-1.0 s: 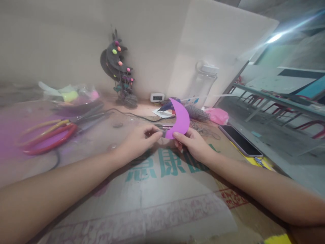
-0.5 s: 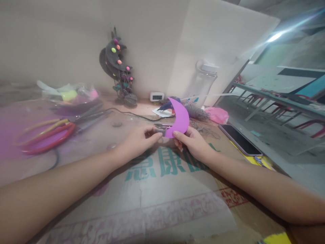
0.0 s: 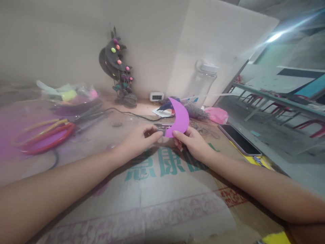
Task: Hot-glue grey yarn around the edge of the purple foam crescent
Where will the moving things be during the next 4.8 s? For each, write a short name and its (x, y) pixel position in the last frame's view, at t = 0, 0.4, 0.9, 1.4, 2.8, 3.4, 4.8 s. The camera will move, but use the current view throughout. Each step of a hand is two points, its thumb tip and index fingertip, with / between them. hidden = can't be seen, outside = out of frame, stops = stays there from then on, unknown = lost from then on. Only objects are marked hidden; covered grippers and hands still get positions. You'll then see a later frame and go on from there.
left hand: (161, 134)/(160, 139) (161, 136)/(159, 141) (161, 133)/(160, 138) (161, 130)/(160, 137) (161, 130)/(159, 136) (161, 131)/(161, 133) (159, 133)/(161, 132)

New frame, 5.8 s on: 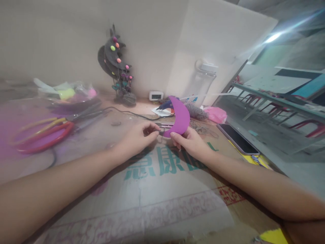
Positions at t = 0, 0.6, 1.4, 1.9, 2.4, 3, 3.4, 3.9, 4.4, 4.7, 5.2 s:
purple foam crescent: (182, 119) (182, 118) (169, 150) (159, 158) (157, 156) (158, 155) (158, 158) (158, 158) (159, 157) (157, 159) (157, 159)
blue hot glue gun: (166, 105) (166, 105) (166, 105) (166, 105) (166, 105) (166, 105) (166, 105) (171, 104) (189, 109) (196, 130) (188, 136)
grey yarn strand: hidden hidden (161, 138) (162, 133) (163, 144) (161, 150) stops
left hand: (159, 133)/(160, 132) (160, 131)/(161, 132) (162, 128)/(156, 139) (160, 127)/(156, 136) (157, 125)/(154, 133) stops
right hand: (169, 133)/(176, 141) (169, 133)/(174, 140) (174, 141)/(175, 142) (171, 137)/(170, 121) (173, 137)/(172, 141) (182, 123)/(184, 126) (182, 116)/(182, 104) (173, 111)/(174, 108) (182, 117)/(180, 120) (188, 134)/(187, 141) (181, 142)/(185, 146)

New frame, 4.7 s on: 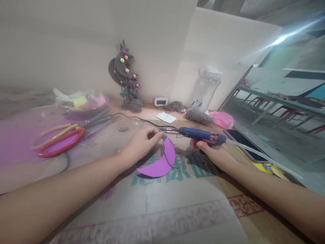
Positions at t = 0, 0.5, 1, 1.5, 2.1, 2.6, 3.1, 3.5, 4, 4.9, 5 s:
blue hot glue gun: (202, 137) (195, 143) (194, 145) (194, 146) (194, 146) (195, 145) (195, 144) (196, 143) (196, 143) (195, 142) (194, 140)
right hand: (194, 140)/(193, 147) (186, 148)/(191, 153) (185, 149)/(189, 150) (184, 151)/(190, 151) (184, 151)/(191, 151) (185, 150)/(190, 151) (185, 148)/(192, 150) (185, 148)/(191, 149) (186, 147)/(187, 144) (185, 145)/(185, 140) (186, 144)/(186, 142)

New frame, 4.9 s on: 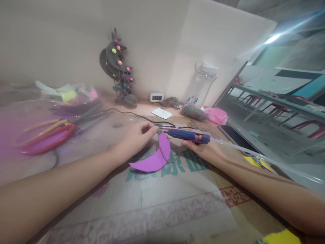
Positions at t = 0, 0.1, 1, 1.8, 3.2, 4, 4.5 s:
blue hot glue gun: (190, 136) (189, 135) (175, 102) (175, 106) stops
grey yarn strand: (161, 152) (161, 151) hidden (162, 151) (165, 139) (168, 135) (168, 136)
right hand: (180, 140)/(180, 135) (181, 139)/(181, 137) (174, 108)/(176, 109) (180, 121)/(183, 119) (169, 139)/(167, 125) (172, 135)/(170, 136) (172, 135)/(172, 139)

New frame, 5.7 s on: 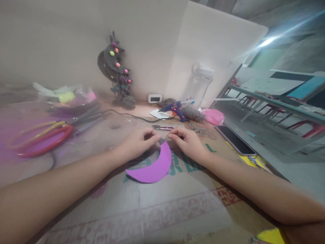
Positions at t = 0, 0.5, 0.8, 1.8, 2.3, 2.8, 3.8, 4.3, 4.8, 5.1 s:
right hand: (169, 135)/(169, 139) (169, 135)/(169, 139) (169, 135)/(169, 139) (169, 135)/(169, 141) (169, 135)/(168, 138) (170, 140)/(165, 129) (167, 139)/(166, 137) (168, 135)/(170, 141) stops

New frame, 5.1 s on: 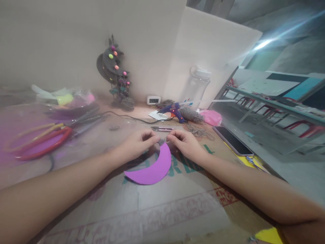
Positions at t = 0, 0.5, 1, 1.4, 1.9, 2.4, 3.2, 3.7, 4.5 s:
right hand: (167, 136)/(169, 142) (167, 136)/(169, 142) (167, 136)/(169, 142) (167, 136)/(169, 143) (168, 135)/(171, 145) (172, 134)/(166, 126) (168, 137)/(166, 129) (166, 141)/(163, 138) (167, 138)/(168, 144)

